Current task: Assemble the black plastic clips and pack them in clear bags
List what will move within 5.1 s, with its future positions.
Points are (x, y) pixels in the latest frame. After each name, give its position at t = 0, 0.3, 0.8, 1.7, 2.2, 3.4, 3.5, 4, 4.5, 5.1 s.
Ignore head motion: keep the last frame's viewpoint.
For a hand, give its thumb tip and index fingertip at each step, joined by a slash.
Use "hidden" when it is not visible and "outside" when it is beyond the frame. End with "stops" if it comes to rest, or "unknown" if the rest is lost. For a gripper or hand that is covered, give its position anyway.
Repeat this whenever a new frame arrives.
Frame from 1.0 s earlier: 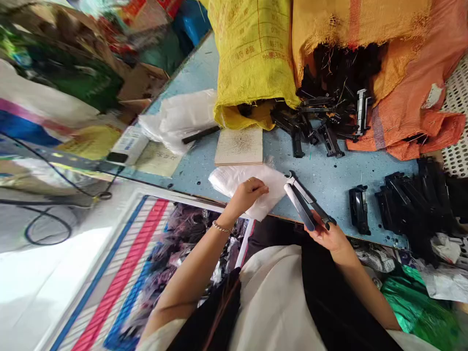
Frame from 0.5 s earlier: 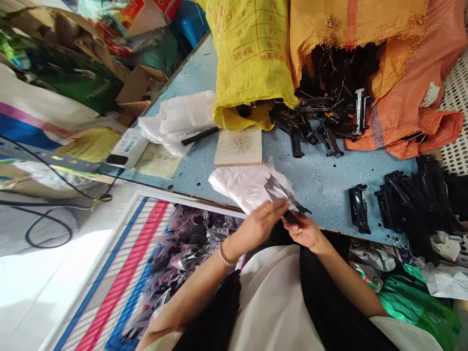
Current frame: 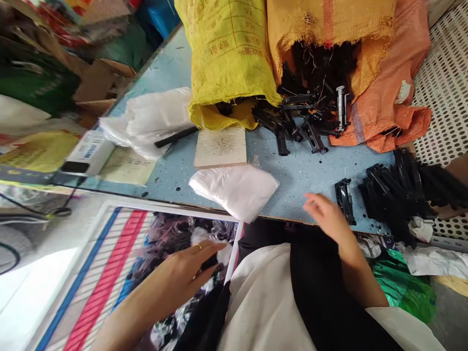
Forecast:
black plastic clip: (345, 201) (329, 191) (326, 191) (259, 198) (206, 238) hidden hidden hidden hidden hidden
clear plastic bag: hidden hidden (250, 198) (263, 193) (204, 235) hidden hidden hidden hidden hidden
black plastic clip: hidden hidden hidden hidden hidden (334, 175) (330, 186) (329, 192) (310, 195) (327, 192)
black plastic clip: (314, 136) (314, 136) (314, 136) (314, 136) (314, 136) (314, 136) (314, 136) (314, 136) (314, 136) (294, 172)
left hand: (217, 260)/(230, 243) (245, 215)/(246, 213) (255, 192)/(250, 198) (274, 238)/(283, 217) (226, 253)/(233, 244) (313, 202)/(311, 171) (317, 204)/(303, 173) (313, 206)/(305, 175) (300, 193)/(299, 181) (302, 167)/(301, 161)
right hand: (306, 205)/(303, 197) (330, 196)/(330, 189) (324, 202)/(332, 196) (272, 222)/(268, 210) (276, 218)/(272, 215) (322, 174)/(318, 166) (319, 182)/(312, 173) (327, 185)/(319, 199) (312, 170)/(306, 175) (326, 172)/(313, 184)

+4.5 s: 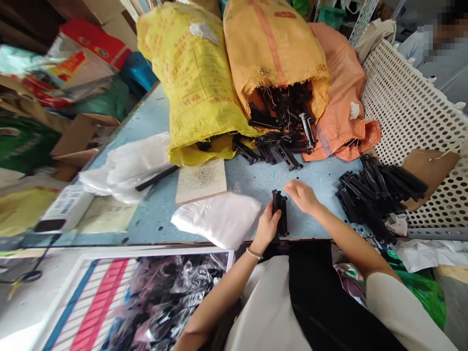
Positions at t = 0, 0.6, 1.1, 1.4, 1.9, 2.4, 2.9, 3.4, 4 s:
black plastic clip: (290, 157) (270, 192) (265, 197) (263, 201) (278, 215) stops
black plastic clip: hidden hidden hidden (291, 146) (293, 146) (273, 171) (272, 190) (258, 203) (284, 213)
black plastic clip: (307, 131) (307, 131) (307, 131) (307, 131) (307, 131) (307, 131) (307, 131) (307, 131) (272, 183)
left hand: (279, 210)/(278, 199) (272, 188)/(274, 182) (272, 195)/(263, 182) (267, 198)/(262, 189) (272, 208)/(270, 197) (270, 187)/(260, 177) (274, 192)/(270, 181) (261, 198)/(258, 196) (278, 189)/(267, 174)
right hand: (285, 187)/(283, 193) (294, 188)/(288, 201) (276, 207)/(283, 214) (276, 195)/(279, 207) (304, 155)/(306, 151) (288, 184)/(287, 186) (283, 187)/(286, 195) (280, 178)/(281, 181) (292, 183)/(286, 180)

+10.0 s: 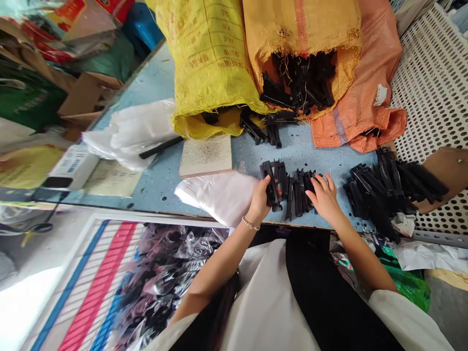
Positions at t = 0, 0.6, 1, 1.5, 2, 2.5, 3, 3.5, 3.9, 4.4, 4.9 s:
black plastic clip: (282, 181) (282, 181) (282, 181) (282, 181) (282, 181) (271, 177) (261, 214) (249, 211) (240, 210) (203, 251) hidden
black plastic clip: (270, 185) (288, 192) (266, 207) (248, 198) (175, 270) hidden hidden hidden hidden hidden hidden
clear plastic bag: hidden (234, 190) (234, 201) (247, 196) (182, 262) hidden hidden hidden hidden hidden hidden
clear plastic bag: hidden hidden hidden hidden hidden (231, 193) (232, 202) (232, 203) (245, 202) (206, 247) hidden
left hand: (272, 176)/(275, 179) (246, 201)/(245, 205) (233, 193)/(235, 194) (248, 227)/(262, 214) (184, 275)/(199, 265) (242, 207)/(240, 208) (235, 195)/(237, 201) (228, 199)/(237, 187) (251, 237)/(264, 218) (216, 247)/(221, 245) (246, 199)/(246, 200)
right hand: (306, 192)/(306, 181) (289, 208)/(285, 209) (273, 221)/(267, 224) (260, 210)/(257, 220) (251, 224)/(248, 214) (278, 186)/(282, 175) (271, 223)/(271, 226) (266, 219)/(265, 226) (258, 217)/(260, 223) (298, 205)/(305, 201) (298, 209)/(303, 206)

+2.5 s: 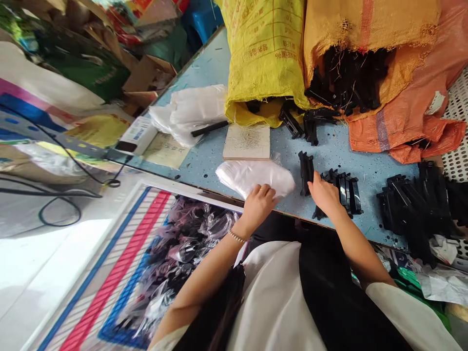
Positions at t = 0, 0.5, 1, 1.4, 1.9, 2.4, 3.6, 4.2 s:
black plastic clip: (343, 191) (343, 191) (343, 191) (343, 191) (343, 191) (343, 191) (343, 191) (329, 190)
black plastic clip: (327, 188) (327, 188) (327, 188) (327, 188) (327, 188) (320, 196) (264, 201) hidden
black plastic clip: (306, 174) (300, 207) (292, 202) (286, 200) (238, 232) hidden hidden hidden
clear plastic bag: (267, 182) (268, 191) (268, 192) (284, 193) (237, 228) hidden hidden hidden
clear plastic bag: hidden hidden hidden hidden hidden (271, 188) (264, 200) hidden
left hand: (275, 197)/(272, 198) (271, 185)/(271, 191) (265, 188)/(274, 178) (289, 228)/(308, 212) (246, 231)/(249, 229) (279, 191)/(277, 192) (272, 239)/(286, 223) (277, 197)/(274, 199)
right hand: (311, 184)/(315, 173) (305, 218)/(302, 221) (303, 213)/(298, 220) (293, 210)/(291, 216) (329, 206)/(335, 203) (327, 210)/(332, 208) (301, 217)/(296, 217) (333, 203)/(335, 204)

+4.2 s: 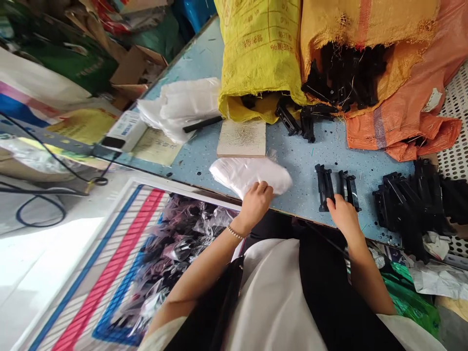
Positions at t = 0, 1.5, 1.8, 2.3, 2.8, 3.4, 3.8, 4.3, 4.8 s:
black plastic clip: (351, 191) (351, 191) (351, 191) (351, 191) (351, 191) (347, 192) (319, 201) (290, 212) (294, 205)
black plastic clip: (325, 187) (292, 200) (299, 202) (301, 205) (296, 194) hidden hidden hidden hidden
clear plastic bag: (263, 182) (277, 188) (273, 179) (279, 179) (285, 189) hidden hidden hidden hidden
left hand: (272, 195)/(270, 197) (279, 215)/(296, 206) (262, 201)/(277, 190) (269, 200)/(281, 183) (290, 240)/(303, 226) (243, 209)/(240, 212) (269, 189)/(269, 194) (260, 187)/(270, 186) (266, 197)/(282, 184)
right hand: (329, 201)/(331, 202) (296, 210)/(292, 220) (304, 210)/(290, 217) (304, 214)/(290, 221) (294, 225)/(289, 221) (347, 203)/(349, 203) (319, 216)/(317, 217) (296, 225)/(292, 227) (295, 211)/(287, 216)

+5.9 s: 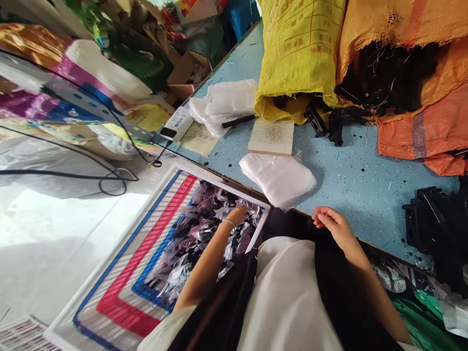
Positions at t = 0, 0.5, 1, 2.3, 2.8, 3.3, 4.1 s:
black plastic clip: (316, 120) (321, 115) (352, 161) (386, 194) (406, 192) stops
black plastic clip: (336, 127) (336, 127) (336, 127) (336, 127) (321, 158) (343, 181) (335, 200)
black plastic clip: hidden hidden (407, 104) (407, 104) (407, 104) (407, 104) (355, 129)
left hand: (258, 216)/(257, 213) (325, 128)/(312, 118) (331, 159)/(340, 165) (348, 197)/(347, 194) (329, 149)/(331, 156) (354, 173)/(348, 181) (333, 169)/(330, 163)
right hand: (319, 214)/(314, 210) (337, 200)/(331, 198) (361, 184)/(353, 178) (354, 151)/(351, 159) (342, 168)/(337, 175) (356, 176)/(348, 182) (344, 148)/(339, 144)

